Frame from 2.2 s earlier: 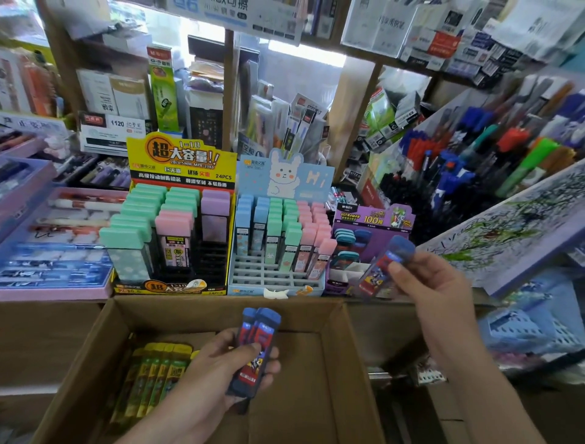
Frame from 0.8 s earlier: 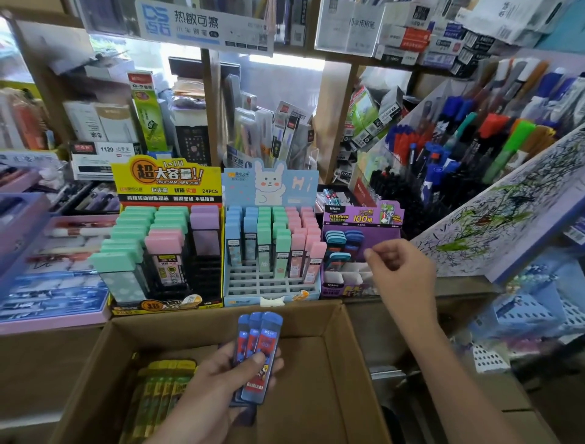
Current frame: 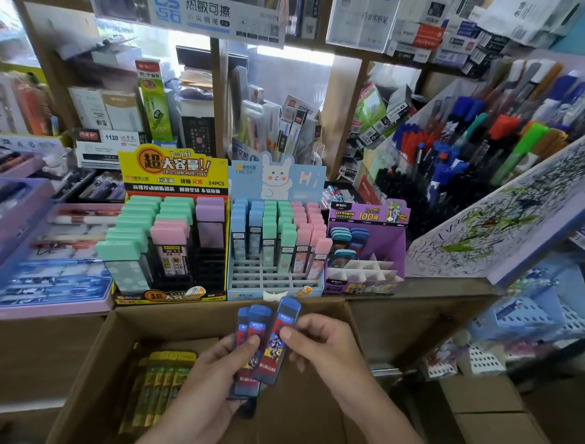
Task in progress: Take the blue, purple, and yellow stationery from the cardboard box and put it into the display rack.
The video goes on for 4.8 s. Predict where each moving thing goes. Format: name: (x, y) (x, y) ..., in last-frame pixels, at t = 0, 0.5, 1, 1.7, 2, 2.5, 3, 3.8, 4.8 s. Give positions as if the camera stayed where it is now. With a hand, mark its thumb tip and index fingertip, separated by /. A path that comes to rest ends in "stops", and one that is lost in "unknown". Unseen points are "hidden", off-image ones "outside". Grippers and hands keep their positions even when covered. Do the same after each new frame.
blue pencil lead case: (277, 341) (369, 273) (373, 241) (359, 236) (359, 236) (359, 236) (359, 236) (359, 236) hidden
blue pencil lead case: (253, 348) (249, 351) (247, 351) (249, 352) (251, 350) (259, 352) (276, 345) (385, 241) (362, 248)
blue pencil lead case: (241, 337) (237, 338) (235, 337) (237, 336) (238, 334) (244, 339) (244, 346) (241, 352) (242, 353)
right hand: (282, 330)/(282, 338) (374, 277)/(373, 274) (376, 246)/(373, 238) (358, 251)/(362, 252) (383, 253)/(382, 245) (271, 338)/(271, 334) (278, 333)/(287, 336) (391, 245)/(390, 234) (363, 254)/(376, 252)

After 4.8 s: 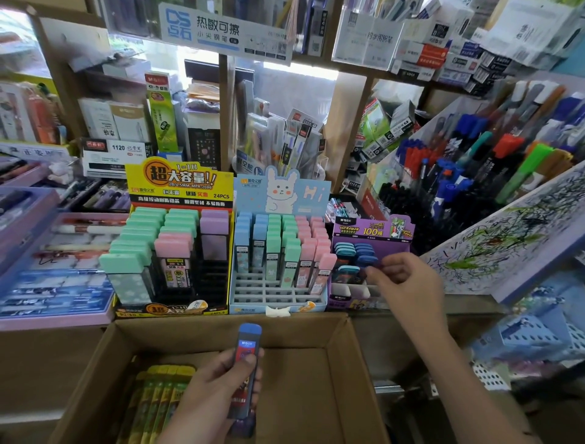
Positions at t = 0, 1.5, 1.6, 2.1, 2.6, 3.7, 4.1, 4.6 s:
blue pencil lead case: (243, 371) (393, 272) (389, 270) (368, 265) stops
left hand: (258, 358)/(263, 353) (246, 367)/(254, 358) (246, 369)/(255, 362) (247, 370)/(256, 358) (221, 361)/(228, 350) (189, 423)/(189, 386) (192, 425)/(191, 388) (196, 426)/(193, 389)
right hand: (368, 270)/(381, 268) (405, 271)/(399, 266) (399, 268)/(395, 261) (370, 272)/(375, 262) (369, 288)/(374, 286) (233, 422)/(232, 345) (228, 421)/(232, 372) outside/(225, 366)

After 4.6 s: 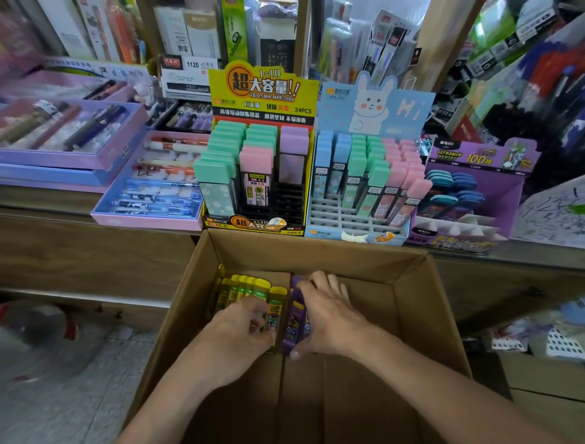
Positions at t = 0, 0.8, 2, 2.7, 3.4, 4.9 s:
blue pencil lead case: hidden hidden (326, 329) (313, 315) (311, 296) (265, 283)
purple pencil lead case: (306, 325) (284, 330) (259, 306) (263, 304) (258, 299) (257, 294)
purple pencil lead case: (293, 323) (293, 323) (293, 323) (293, 323) (293, 323) (270, 308)
left hand: (276, 324)/(271, 296) (293, 324)/(294, 332) (267, 307)/(271, 314) (269, 306)/(274, 313) (279, 308)/(276, 304) (285, 309)/(279, 304)
right hand: (289, 356)/(296, 283) (292, 290)/(287, 284) (321, 292)/(331, 292) (316, 341)/(307, 283) (312, 278)/(318, 268) (287, 283)/(281, 280)

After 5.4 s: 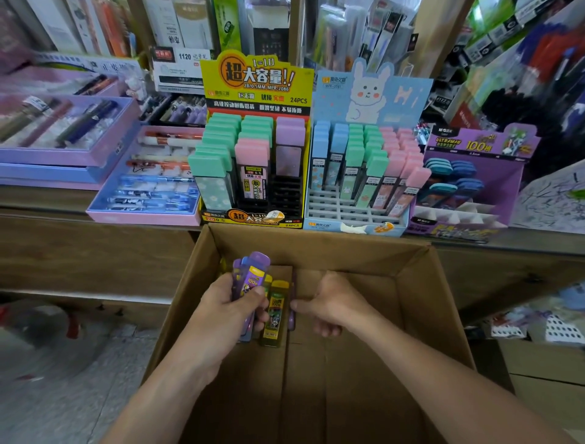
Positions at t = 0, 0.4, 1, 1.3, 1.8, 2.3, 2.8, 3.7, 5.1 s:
blue pencil lead case: (245, 275) (245, 274) (252, 275) hidden hidden hidden hidden (335, 269) (336, 291)
purple pencil lead case: (238, 280) (239, 279) (243, 279) (260, 276) (325, 262) hidden hidden hidden hidden
purple pencil lead case: (250, 293) (252, 293) (259, 295) (270, 292) (339, 281) (339, 289) (337, 283) (355, 280) (514, 207)
purple pencil lead case: (292, 311) (306, 303) (310, 295) (302, 282) (385, 259) (541, 188) (516, 170) (493, 183) (505, 179)
left hand: (261, 287)/(264, 284) (262, 288)/(264, 286) (269, 291)/(269, 280) (280, 282)/(287, 284) (343, 271)/(355, 275) (340, 289)/(348, 286) (341, 286)/(347, 277) (356, 286)/(354, 273) (344, 269)/(355, 273)
right hand: (291, 303)/(314, 321) (308, 305)/(323, 307) (300, 290)/(317, 303) (300, 276)/(304, 294) (368, 262)/(370, 267) (526, 198)/(528, 199) (508, 182)/(504, 172) (489, 180)/(500, 187) (519, 210)/(518, 203)

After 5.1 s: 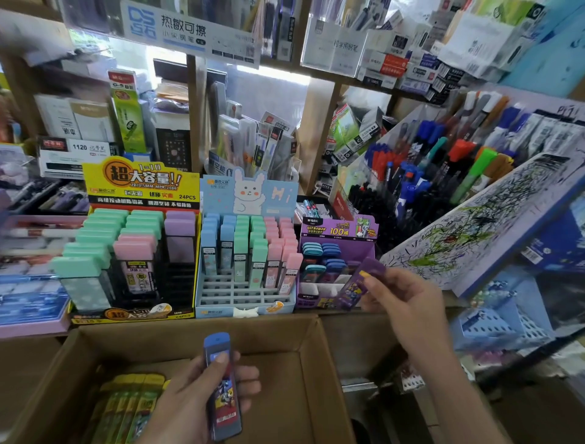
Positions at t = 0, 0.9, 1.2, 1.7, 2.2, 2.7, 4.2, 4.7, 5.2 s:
blue pencil lead case: (222, 386) (219, 382) (223, 378) (232, 372) (241, 374) (350, 269) (334, 264) stops
purple pencil lead case: hidden hidden hidden (216, 360) (217, 365) (217, 383) (231, 389) (307, 323) (364, 259)
purple pencil lead case: (360, 283) (352, 255) (350, 251) (350, 259) (350, 259) (350, 259) (350, 259) (350, 259) hidden
left hand: (230, 359)/(243, 361) (233, 369)/(245, 372) (234, 382)/(246, 378) (241, 379)/(245, 358) (243, 378)/(247, 358) (230, 363)/(237, 360) unknown
right hand: (367, 284)/(365, 278) (352, 261)/(349, 271) (348, 257)/(351, 270) (341, 276)/(341, 284) (249, 337)/(253, 334) (362, 264)/(362, 250) (246, 348)/(246, 351) (319, 306)/(317, 307) (383, 253)/(378, 244)

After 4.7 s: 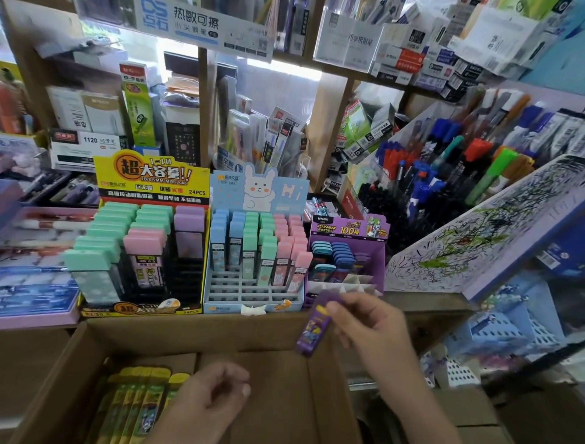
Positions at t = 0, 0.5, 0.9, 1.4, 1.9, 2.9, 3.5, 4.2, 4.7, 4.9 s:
purple pencil lead case: (316, 323) (375, 260) (369, 255) (364, 256) (359, 259) (359, 259) (359, 259) (359, 259) hidden hidden
bunch of yellow lead cases: (135, 404) (135, 404) (135, 404) (135, 404) (135, 404) (145, 417) (164, 422) (203, 397) (236, 376) (239, 373)
yellow pencil lead case: hidden hidden hidden hidden hidden (172, 421) (194, 415) (228, 384) (267, 356) (265, 354)
left hand: (248, 394)/(248, 387) (249, 408)/(243, 404) (248, 405)/(240, 401) (248, 405)/(240, 401) (205, 395)/(197, 387) (147, 411)/(129, 384) (161, 411)/(152, 397) (196, 399)/(198, 391) (251, 356)/(258, 346) (257, 357)/(263, 345)
right hand: (329, 307)/(327, 307) (395, 255)/(390, 245) (378, 251)/(373, 243) (371, 261)/(376, 250) (259, 350)/(257, 333) (196, 416)/(189, 409) (189, 406)/(190, 403) (203, 387)/(209, 371) (240, 356)/(233, 343) (241, 359)/(232, 344)

